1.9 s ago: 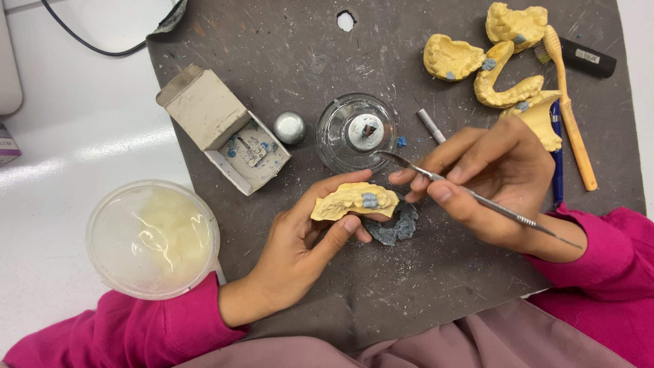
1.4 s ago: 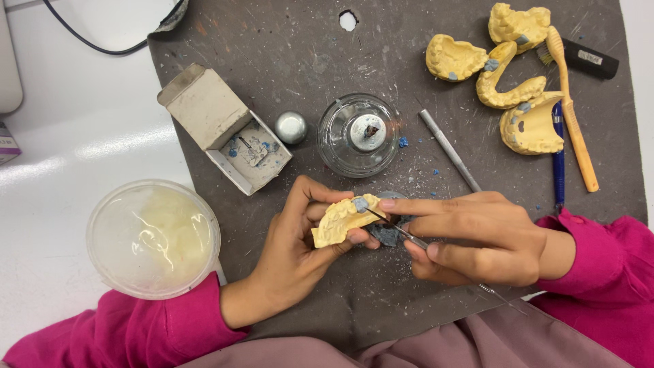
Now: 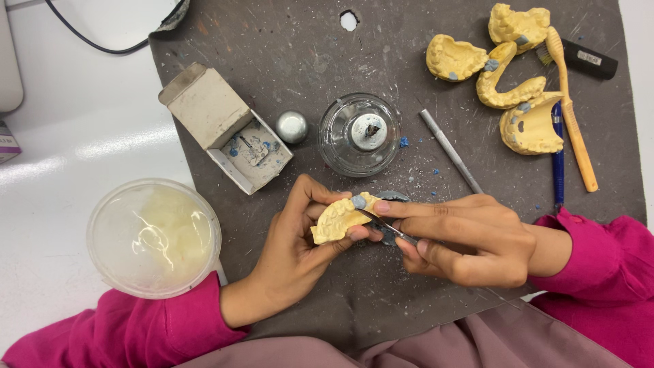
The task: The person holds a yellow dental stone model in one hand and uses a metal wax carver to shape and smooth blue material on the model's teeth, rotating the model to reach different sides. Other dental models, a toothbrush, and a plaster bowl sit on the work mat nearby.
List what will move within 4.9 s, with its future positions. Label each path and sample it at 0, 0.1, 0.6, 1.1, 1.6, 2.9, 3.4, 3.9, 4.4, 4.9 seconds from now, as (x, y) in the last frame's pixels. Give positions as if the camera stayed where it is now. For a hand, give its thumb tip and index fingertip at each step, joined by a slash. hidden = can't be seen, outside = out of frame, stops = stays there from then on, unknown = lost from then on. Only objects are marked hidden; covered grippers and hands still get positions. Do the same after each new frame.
thin metal wax carver: (431, 252) (431, 253) (433, 254) (434, 256) (438, 256) (438, 257) (439, 256) (447, 256) (447, 255) (466, 253)
left hand: (356, 233)/(342, 203) (356, 233)/(342, 202) (356, 231)/(342, 203) (356, 233)/(342, 204) (359, 231)/(343, 204) (358, 231)/(343, 204) (357, 231)/(342, 203) (352, 227)/(342, 203) (350, 226)/(340, 206) (346, 221)/(338, 208)
right hand: (400, 241)/(436, 246) (399, 239)/(438, 246) (400, 241)/(442, 248) (402, 243)/(442, 250) (403, 243)/(438, 248) (402, 242)/(438, 248) (401, 240)/(434, 245) (403, 238)/(430, 237) (403, 241)/(431, 238) (416, 233)/(442, 230)

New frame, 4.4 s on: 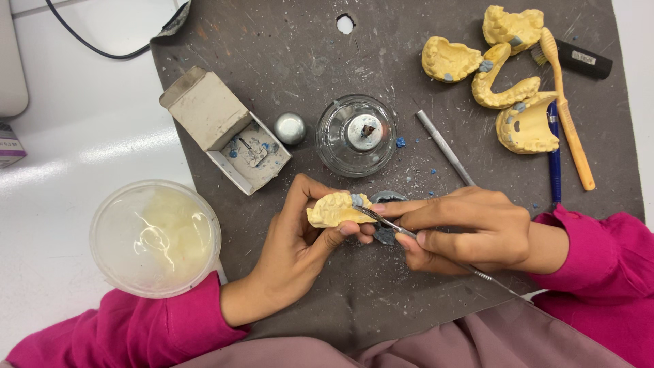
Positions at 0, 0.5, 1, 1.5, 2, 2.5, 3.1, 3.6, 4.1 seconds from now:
yellow dental stone model with blue wax: (340, 210) (338, 207) (353, 230) stops
thin metal wax carver: (441, 250) (459, 248) (475, 256) (472, 260) (468, 254) (469, 252) (467, 257) stops
left hand: (348, 224)/(338, 204) (344, 220)/(337, 207) (350, 239)/(347, 225) (346, 238)/(348, 226) (348, 236)/(349, 225) (348, 233)/(348, 225) (346, 235)/(346, 228) (337, 229)/(360, 211) (345, 233)/(351, 218)
right hand: (399, 238)/(425, 234) (411, 230)/(436, 226) (424, 243)/(454, 243) (419, 243)/(449, 247) (414, 241)/(447, 244) (418, 240)/(450, 243) stops

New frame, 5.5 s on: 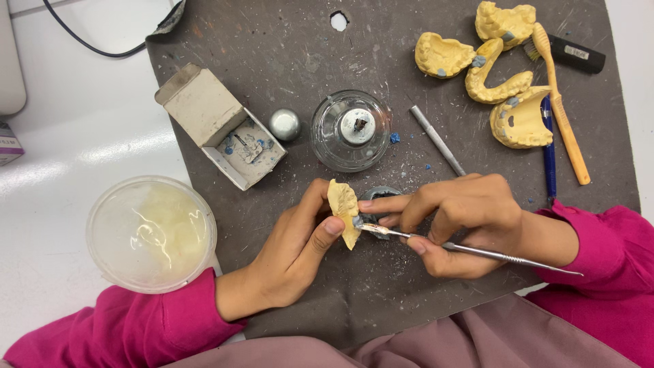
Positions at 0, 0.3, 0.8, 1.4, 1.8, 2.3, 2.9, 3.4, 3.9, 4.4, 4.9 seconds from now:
yellow dental stone model with blue wax: (344, 212) (344, 209) (344, 211) (340, 209) (341, 217) (338, 220) (337, 222) (336, 218) (338, 212) (342, 215) (349, 217)
thin metal wax carver: (467, 250) (468, 255) (471, 252) (472, 250) (467, 253) (444, 260) (443, 265) (445, 265) (425, 163) stops
silver-handled craft knife: (445, 151) (445, 151) (445, 151) (445, 151) (445, 151) (445, 151) (445, 151) (445, 151) (445, 151) (463, 132) (500, 161)
left hand: (337, 217)/(345, 206) (337, 216)/(347, 205) (337, 215)/(350, 203) (351, 224)/(350, 186) (360, 234)/(343, 196) (360, 234)/(335, 200) (359, 234)/(334, 202) (356, 226)/(335, 195) (352, 225)/(350, 191) (360, 235)/(357, 197) (363, 240)/(375, 201)
right hand: (411, 233)/(442, 237) (411, 238)/(444, 239) (410, 235)/(444, 238) (421, 235)/(456, 231) (418, 233)/(454, 234) (403, 231)/(458, 249) (402, 233)/(459, 252) (402, 230)/(455, 246) (445, 176)/(449, 159) (471, 161)/(485, 144) (440, 215)/(451, 186)

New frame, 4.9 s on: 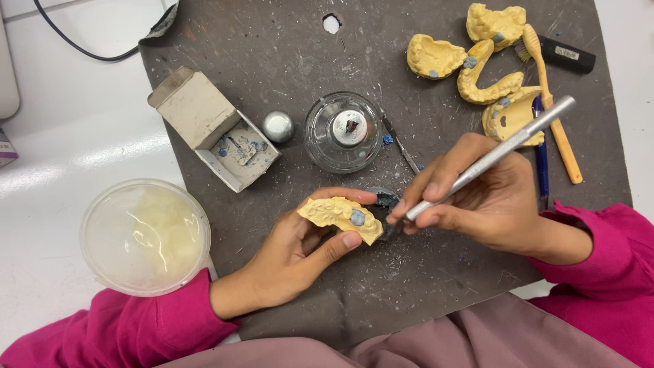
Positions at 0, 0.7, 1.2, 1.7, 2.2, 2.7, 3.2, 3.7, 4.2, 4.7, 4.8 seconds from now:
yellow dental stone model with blue wax: (340, 218) (335, 236) (333, 238) (333, 237) (331, 237) (332, 236) (333, 240) (332, 240) (334, 227) (334, 227) (334, 220)
silver-handled craft knife: (484, 163) (451, 259) (443, 263) (442, 263) (442, 264) (444, 264) (451, 269) (446, 266) (465, 248) (470, 254) (477, 241)
left hand: (354, 241)/(366, 202) (358, 247)/(343, 208) (359, 247)/(340, 211) (359, 247)/(340, 209) (359, 245)/(337, 207) (358, 244)/(337, 207) (359, 247)/(340, 211) (357, 245)/(338, 209) (356, 242)/(350, 206) (356, 241)/(354, 205) (353, 239)/(358, 203)
right hand: (428, 215)/(438, 188) (386, 247)/(407, 238) (380, 248)/(405, 241) (379, 246)/(405, 244) (379, 244)/(406, 244) (378, 244)/(407, 243) (381, 249)/(413, 247) (379, 248)/(407, 247) (393, 237)/(425, 229) (395, 241)/(425, 233) (402, 235)/(430, 227)

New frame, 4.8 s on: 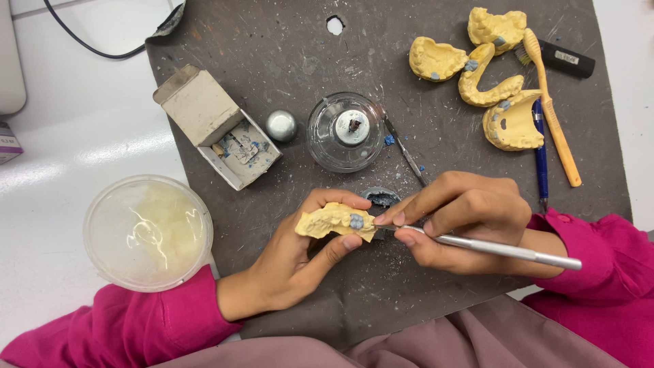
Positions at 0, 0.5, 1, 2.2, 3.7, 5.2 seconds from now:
yellow dental stone model with blue wax: (335, 222) (338, 222) (341, 223) (339, 218) (342, 242) (338, 237)
silver-handled craft knife: (477, 245) (462, 244) (448, 271) (446, 271) (452, 275) (454, 277)
left hand: (353, 241)/(359, 206) (327, 216)/(374, 209) (333, 215)/(373, 219) (340, 218)/(365, 208) (368, 250)/(343, 213) (367, 246)/(349, 196)
right hand: (402, 237)/(431, 230) (399, 242)/(424, 229) (387, 256)/(412, 250) (386, 247)/(418, 246) (385, 244)/(414, 245) (384, 247)/(417, 251)

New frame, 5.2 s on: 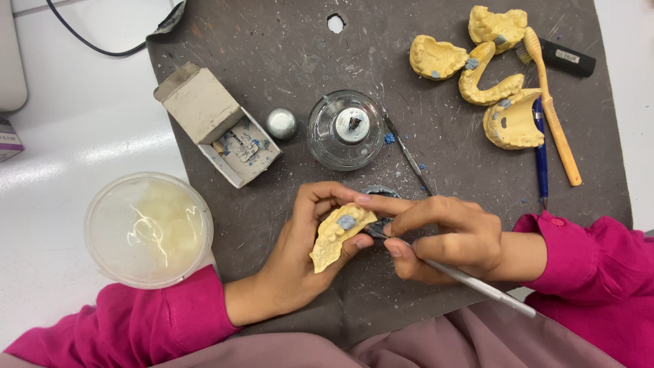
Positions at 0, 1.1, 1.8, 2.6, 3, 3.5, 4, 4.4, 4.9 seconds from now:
yellow dental stone model with blue wax: (339, 233) (350, 205) (347, 213) (357, 213) (355, 213) (358, 213) (356, 211) (357, 211) (357, 221)
silver-handled craft knife: (455, 273) (444, 252) (445, 265) (445, 272) (443, 272) (449, 266) (440, 267) (447, 261) (448, 269)
left hand: (368, 242)/(350, 193) (347, 230)/(326, 183) (333, 244)/(321, 234) (352, 248)/(323, 230) (349, 248)/(319, 230) (349, 249)/(319, 228) (347, 247)/(319, 224) (351, 249)/(320, 225) (344, 244)/(323, 221)
right hand: (385, 243)/(418, 247) (391, 236)/(406, 222) (392, 243)/(405, 231) (389, 257)/(407, 247) (387, 259)/(406, 247) (392, 253)/(406, 242) (383, 251)/(403, 245) stops

